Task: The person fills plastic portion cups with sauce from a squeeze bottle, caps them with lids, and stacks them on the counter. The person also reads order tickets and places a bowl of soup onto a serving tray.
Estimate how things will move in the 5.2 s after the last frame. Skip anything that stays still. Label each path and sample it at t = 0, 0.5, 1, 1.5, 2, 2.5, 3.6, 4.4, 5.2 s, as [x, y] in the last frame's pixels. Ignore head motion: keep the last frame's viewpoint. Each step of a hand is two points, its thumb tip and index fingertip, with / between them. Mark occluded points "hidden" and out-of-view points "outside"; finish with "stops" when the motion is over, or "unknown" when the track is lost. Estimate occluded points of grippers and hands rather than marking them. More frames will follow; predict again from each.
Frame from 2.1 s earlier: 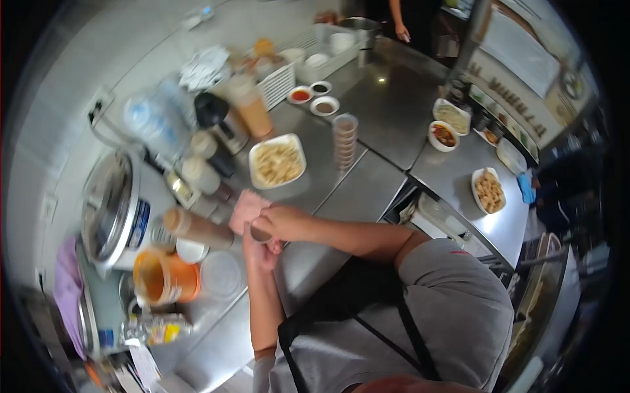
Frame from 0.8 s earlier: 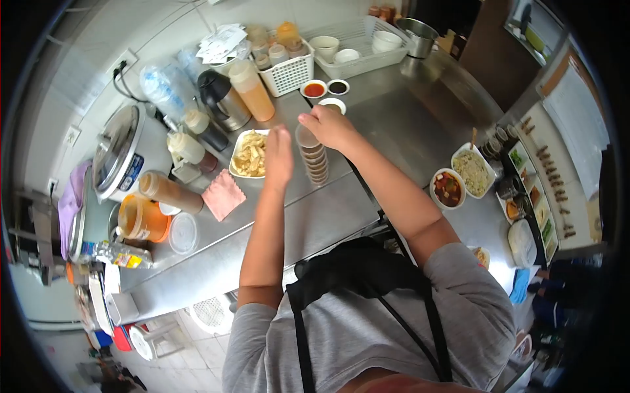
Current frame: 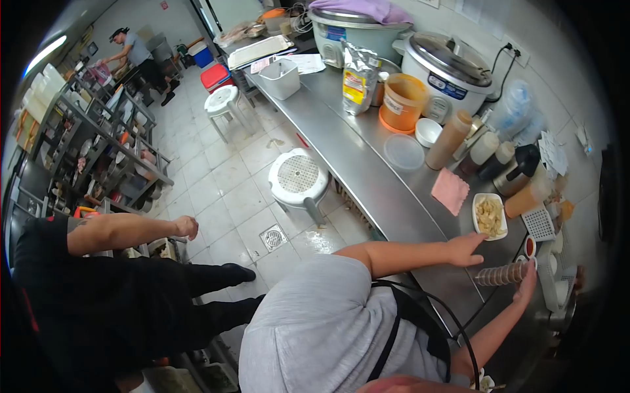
left hand: [478, 261]/[486, 234] [379, 189]/[380, 183] [379, 204]/[379, 196] [393, 270]/[397, 269] [433, 240]/[437, 238] [431, 241]/[436, 238] [410, 252]/[415, 250] [401, 252]/[405, 252] [331, 194]/[336, 199]
right hand: [532, 261]/[526, 260] [451, 233]/[452, 235] [428, 229]/[432, 227] [429, 237]/[435, 236] [431, 239]/[437, 237] [433, 246]/[439, 244] [428, 242]/[432, 238] [426, 236]/[427, 230] [431, 231]/[433, 233]

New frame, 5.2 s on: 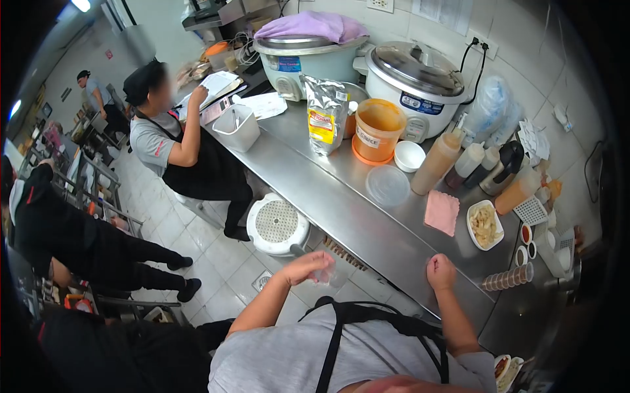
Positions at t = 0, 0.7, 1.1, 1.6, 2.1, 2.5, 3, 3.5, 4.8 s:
clear lidded portion cup: [323, 272] [414, 239] [420, 228] [410, 216] [417, 217] [415, 217] [409, 201] [394, 188] [387, 166]
left hand: [329, 263]/[333, 262] [416, 248]/[414, 227] [420, 238]/[419, 217] [414, 228]/[411, 208] [417, 228]/[422, 209] [414, 226]/[417, 206] [412, 214]/[411, 192] [398, 202]/[387, 174] [392, 177]/[380, 148]
right hand: [433, 261]/[435, 262] [434, 262]/[436, 262] [431, 244]/[428, 244] [429, 231]/[428, 229] [434, 227]/[431, 228] [430, 224]/[432, 224] [431, 215]/[437, 203] [421, 171]/[439, 150] [436, 176]/[436, 152]

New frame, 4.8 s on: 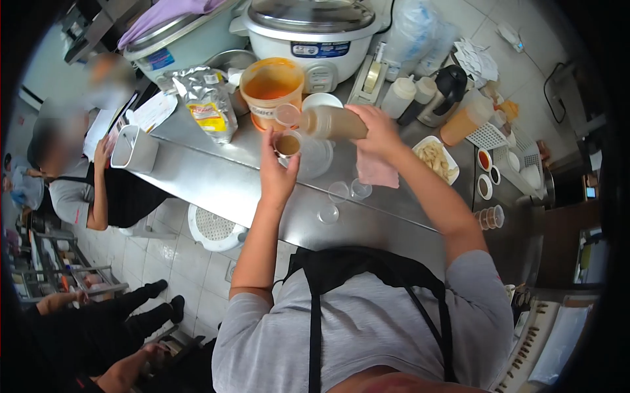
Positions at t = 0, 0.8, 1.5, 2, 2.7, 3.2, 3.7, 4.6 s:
squeeze bottle of brown sauce: [337, 123] [353, 114] [353, 114] [353, 114] [353, 114] [353, 114] [353, 114] [334, 119]
clear lidded portion cup: [286, 145] [347, 187] [338, 193] [342, 191] [500, 209] [499, 216] stops
clear lidded portion cup: [328, 212] [328, 212] [328, 212] [328, 212] [328, 212] [328, 212] [327, 209] [286, 167]
left hand: [298, 155]/[271, 128] [352, 203]/[338, 162] [334, 176]/[334, 176] [340, 170]/[336, 187] [383, 196]/[381, 191] [322, 210]/[313, 199] [333, 218]/[325, 198] [272, 157]/[292, 166]
right hand: [356, 134]/[348, 106] [345, 148]/[331, 166] [343, 183]/[345, 186] [348, 182]/[344, 188] [508, 202]/[502, 203] [495, 219]/[507, 205] [469, 200]/[495, 182] [331, 123]/[307, 121]

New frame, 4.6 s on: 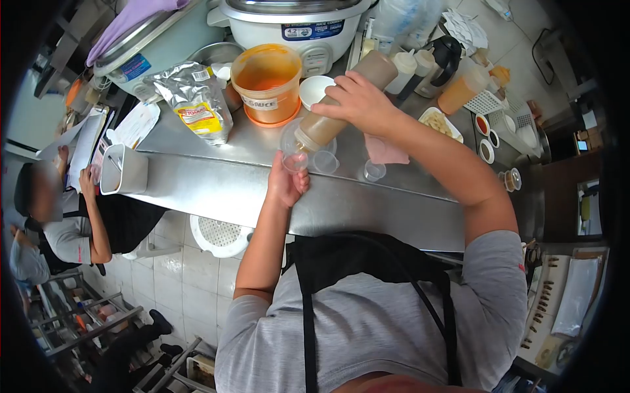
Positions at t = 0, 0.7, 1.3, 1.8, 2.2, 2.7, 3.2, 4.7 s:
squeeze bottle of brown sauce: [345, 102] [349, 104] [363, 95] stops
clear lidded portion cup: [294, 159] [287, 136] [309, 137] [390, 176] [423, 177] [494, 165] [524, 175] [523, 176]
left hand: [279, 151]/[303, 157] [273, 122]/[299, 130] [297, 121]/[322, 130] [389, 154]/[398, 171] [405, 152]/[417, 170] [487, 145]/[484, 161] [438, 145]/[431, 144] [373, 186]/[367, 178]
right hand: [343, 106]/[317, 107] [357, 110]/[340, 89] [364, 135]/[379, 104] [387, 180]/[389, 161] [424, 179]/[431, 178] [496, 172]/[494, 173] [527, 165]/[522, 170] [419, 134]/[429, 97]

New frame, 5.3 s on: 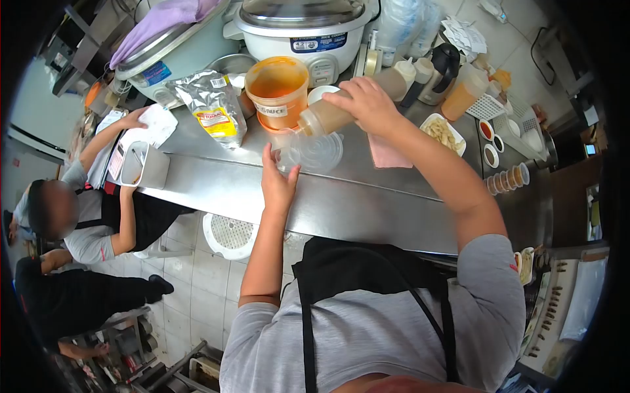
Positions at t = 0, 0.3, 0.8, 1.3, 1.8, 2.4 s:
squeeze bottle of brown sauce: [349, 102] [356, 96] [369, 100] [360, 89] [372, 91] [372, 91]
clear lidded portion cup: [287, 157] [299, 148] [302, 140] [308, 102] [364, 141] [408, 143]
left hand: [297, 168]/[268, 145] [308, 160]/[281, 133] [312, 149]/[282, 121] [318, 114]/[281, 83] [370, 156]/[348, 113] [403, 122]/[414, 142]
right hand: [354, 107]/[328, 96] [347, 102]/[326, 101] [370, 107]/[347, 96] [354, 100]/[370, 73] [375, 113]/[362, 147] [418, 144]/[419, 141]

